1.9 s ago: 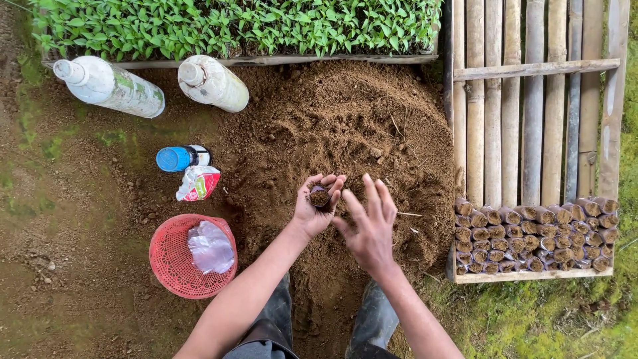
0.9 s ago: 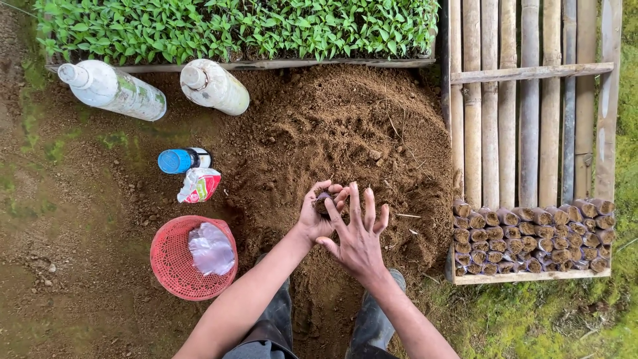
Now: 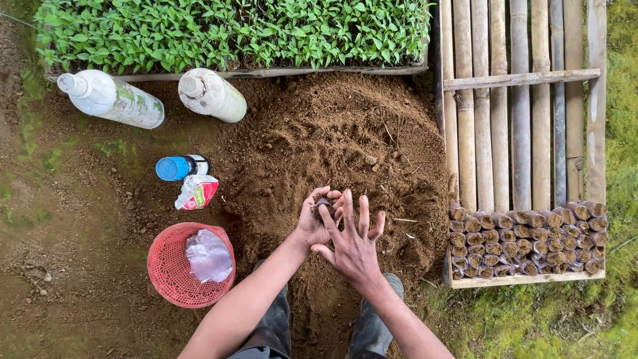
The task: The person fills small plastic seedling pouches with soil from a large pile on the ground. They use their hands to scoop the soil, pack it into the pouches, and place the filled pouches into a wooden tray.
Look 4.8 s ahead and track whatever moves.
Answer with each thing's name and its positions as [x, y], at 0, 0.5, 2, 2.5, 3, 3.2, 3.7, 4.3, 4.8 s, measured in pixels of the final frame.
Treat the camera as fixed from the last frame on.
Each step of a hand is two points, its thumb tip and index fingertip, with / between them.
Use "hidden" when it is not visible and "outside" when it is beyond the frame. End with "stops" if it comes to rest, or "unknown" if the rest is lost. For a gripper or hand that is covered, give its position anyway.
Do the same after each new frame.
small soil-filled plastic pouch: [323, 208] [322, 209] [323, 205] [310, 202] [308, 198] [316, 202] [333, 207] stops
left hand: [329, 191]/[337, 195] [330, 190]/[339, 195] [330, 185]/[343, 188] [316, 181]/[322, 190] [312, 178]/[323, 178] [321, 182]/[332, 182] [341, 186]/[350, 189] [340, 188]/[344, 193] [340, 191]/[345, 194]
right hand: [314, 249]/[322, 207] [317, 245]/[328, 204] [340, 221]/[348, 201] [343, 224]/[351, 211] [340, 220]/[340, 217] [360, 211]/[358, 209] [335, 222]/[339, 202] [324, 239]/[332, 206] [322, 244]/[335, 205]

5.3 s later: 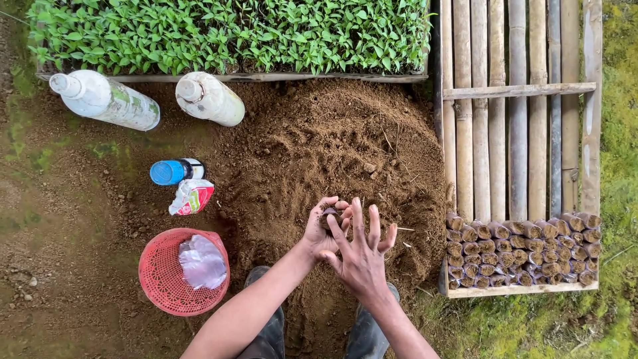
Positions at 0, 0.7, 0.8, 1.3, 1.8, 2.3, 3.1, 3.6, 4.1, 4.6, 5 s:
left hand: [340, 199]/[343, 205] [338, 198]/[343, 203] [338, 198]/[344, 204] [336, 198]/[338, 205] [339, 199]/[343, 205] [337, 198]/[339, 205] [337, 198]/[340, 205] [338, 198]/[344, 203] [342, 203]/[350, 210] [344, 204]/[359, 208] [341, 205]/[358, 206]
right hand: [319, 252]/[330, 215] [325, 252]/[335, 213] [324, 251]/[335, 214] [315, 252]/[328, 216] [316, 253]/[332, 215] [317, 257]/[327, 220] [316, 259]/[325, 220] [324, 252]/[338, 213] [331, 239]/[342, 206] [327, 239]/[333, 217] [329, 236]/[332, 216]

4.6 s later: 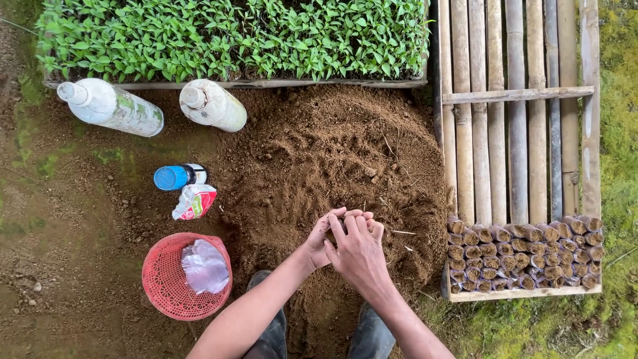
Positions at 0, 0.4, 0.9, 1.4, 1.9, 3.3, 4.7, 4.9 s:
small soil-filled plastic pouch: [337, 227] [337, 227] [338, 226] [337, 224] [339, 226] [375, 236] [475, 223] [476, 224]
left hand: [345, 208]/[360, 211] [342, 209]/[359, 210] [341, 207]/[360, 207] [338, 204]/[363, 206] [335, 203]/[363, 210] [327, 216]/[321, 186] stops
right hand: [329, 242]/[334, 220] [330, 239]/[334, 220] [330, 236]/[334, 219] [330, 234]/[334, 219] [332, 232]/[336, 221] [370, 232]/[373, 222] [462, 213]/[468, 217] [466, 213]/[468, 217]

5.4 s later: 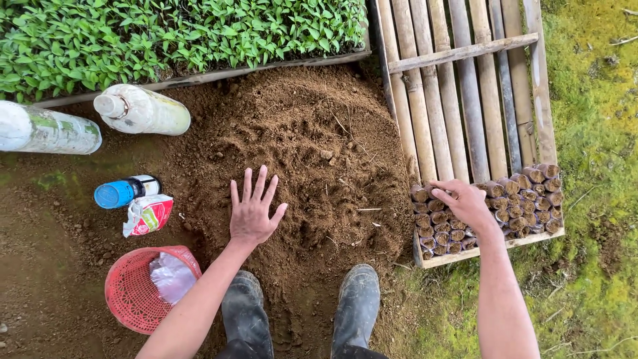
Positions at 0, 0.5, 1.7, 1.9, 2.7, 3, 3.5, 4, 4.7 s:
right hand: [432, 191]/[429, 184] [431, 189]/[429, 184] [400, 208]/[424, 191] [356, 217]/[382, 187] [281, 238]/[282, 208] [262, 281]/[247, 248] [307, 223]/[325, 187] [301, 215]/[312, 187] [291, 238]/[290, 203]

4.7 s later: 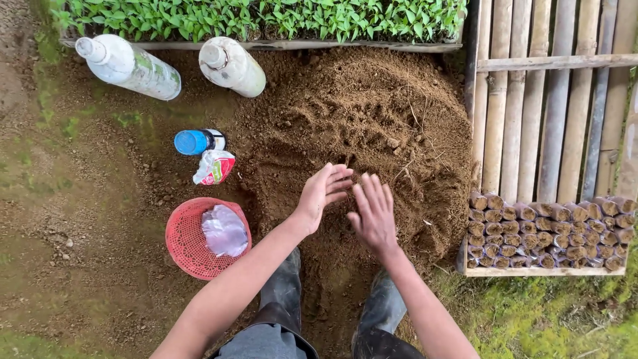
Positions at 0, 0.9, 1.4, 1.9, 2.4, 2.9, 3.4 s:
left hand: [331, 162]/[348, 166] [332, 176]/[359, 183] [342, 191]/[344, 204] [322, 201]/[332, 195] [321, 201]/[333, 198] [337, 201]/[340, 194] [306, 199]/[312, 206]
right hand: [349, 217]/[354, 184] [338, 252]/[331, 216] [357, 211]/[353, 206] [366, 209]/[364, 216] [365, 207]/[360, 213] [358, 208]/[362, 196] [363, 207]/[384, 187]

